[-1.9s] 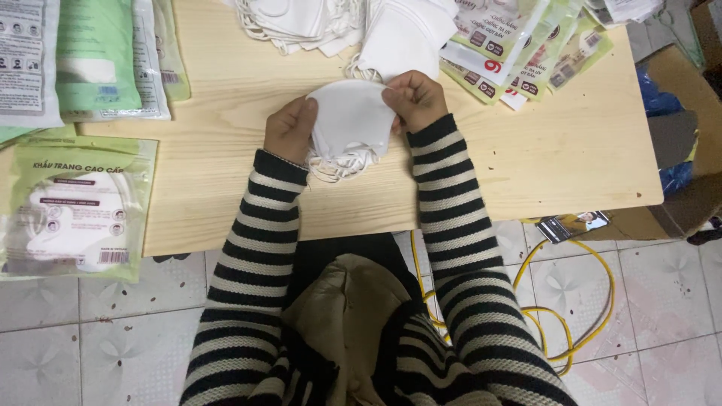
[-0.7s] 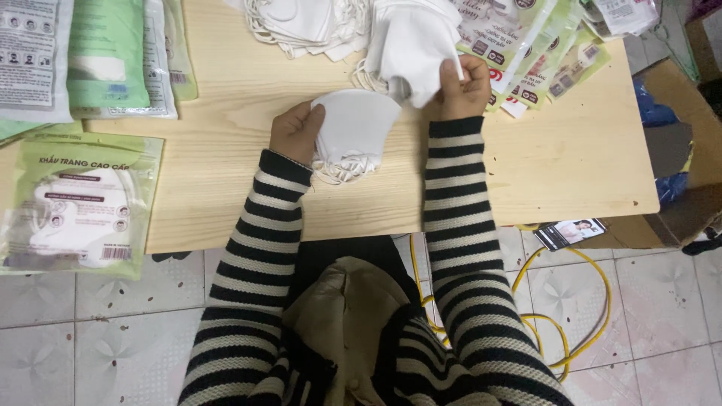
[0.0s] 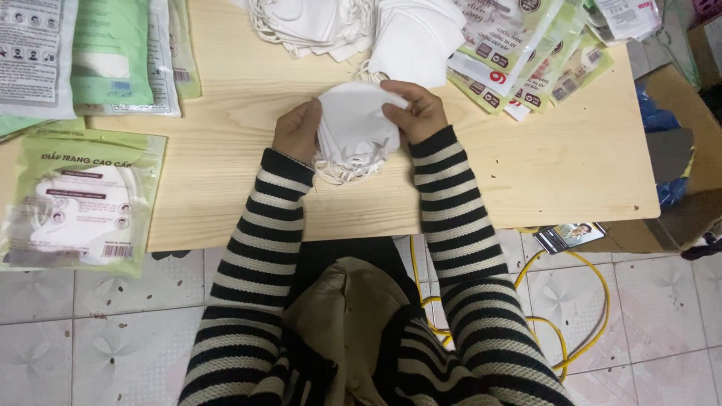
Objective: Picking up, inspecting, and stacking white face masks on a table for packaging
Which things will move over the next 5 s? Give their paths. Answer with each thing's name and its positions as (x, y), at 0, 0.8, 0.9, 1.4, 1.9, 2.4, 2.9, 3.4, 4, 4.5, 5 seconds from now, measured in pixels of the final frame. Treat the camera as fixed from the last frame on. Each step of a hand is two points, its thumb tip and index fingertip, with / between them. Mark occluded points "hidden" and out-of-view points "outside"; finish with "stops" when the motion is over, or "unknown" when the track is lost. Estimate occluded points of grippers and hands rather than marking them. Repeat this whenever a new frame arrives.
stack of white face masks: (352, 153) (354, 152) (354, 152) (357, 154) (357, 154) (357, 154) (357, 154) (357, 154) (357, 154) (354, 134) (401, 69)
white face mask: (411, 50) (406, 54) (406, 56) (376, 105) (355, 120) (343, 103) (340, 118) hidden hidden hidden hidden
white face mask: hidden hidden hidden (424, 66) (424, 66) (418, 75) (439, 65) (356, 115) (349, 126) (286, 91) (302, 101)
left hand: (317, 104)/(330, 103) (333, 117)/(333, 94) (332, 120)/(321, 79) (333, 105)/(337, 118) (322, 114)/(321, 121) (305, 105)/(303, 111) (307, 97)/(312, 84) (313, 99)/(321, 86) (322, 101)/(325, 88) (250, 87)/(264, 78) (264, 88)/(282, 79)
right hand: (385, 104)/(389, 78) (429, 77)/(440, 74) (436, 68)/(446, 73) (403, 95)/(413, 88) (411, 78)/(447, 61) (435, 68)/(446, 70) (464, 57)/(466, 58) (382, 92)/(388, 95) (377, 96)/(381, 91) (353, 137)/(364, 92) (411, 74)/(434, 33)

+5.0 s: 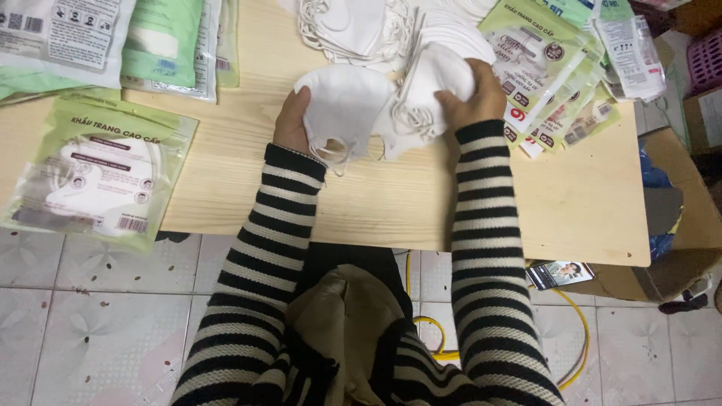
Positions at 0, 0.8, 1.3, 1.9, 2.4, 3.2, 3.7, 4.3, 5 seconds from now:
white face mask: (343, 104) (313, 88) (317, 92) (355, 118) hidden hidden hidden hidden hidden
white face mask: (395, 133) (376, 114) (369, 179) (394, 157) (377, 150) (377, 141) (371, 137) hidden hidden
white face mask: hidden (444, 86) (444, 86) (444, 86) (444, 86) (432, 88) (429, 92) (379, 139) (376, 139)
left hand: (306, 87)/(322, 81) (279, 77)/(271, 77) (281, 81)/(278, 80) (335, 100)/(339, 90) (356, 111)/(370, 104) (354, 112)/(366, 116) (351, 109)/(360, 111) (346, 106)/(358, 113) (355, 113)/(363, 111)
right hand: (437, 96)/(464, 63) (370, 139)/(374, 116) (358, 164)/(360, 140) (402, 157)/(407, 126) (384, 146)/(394, 130) (424, 104)/(460, 66) (456, 83)/(460, 82) (397, 115)/(404, 109) (432, 108)/(465, 75)

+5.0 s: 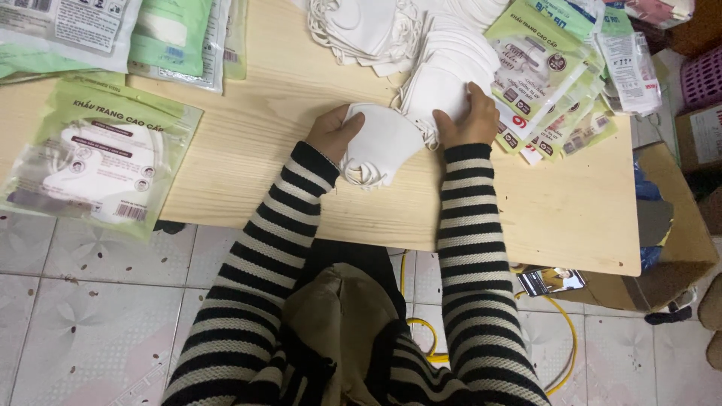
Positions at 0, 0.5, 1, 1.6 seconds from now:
white face mask: (381, 141) (383, 140) (366, 137) hidden
white face mask: (440, 96) (435, 98) (419, 114) (371, 140)
right hand: (437, 114)/(471, 83) (445, 111)/(454, 108) (436, 122)/(441, 122) (396, 135)/(396, 136)

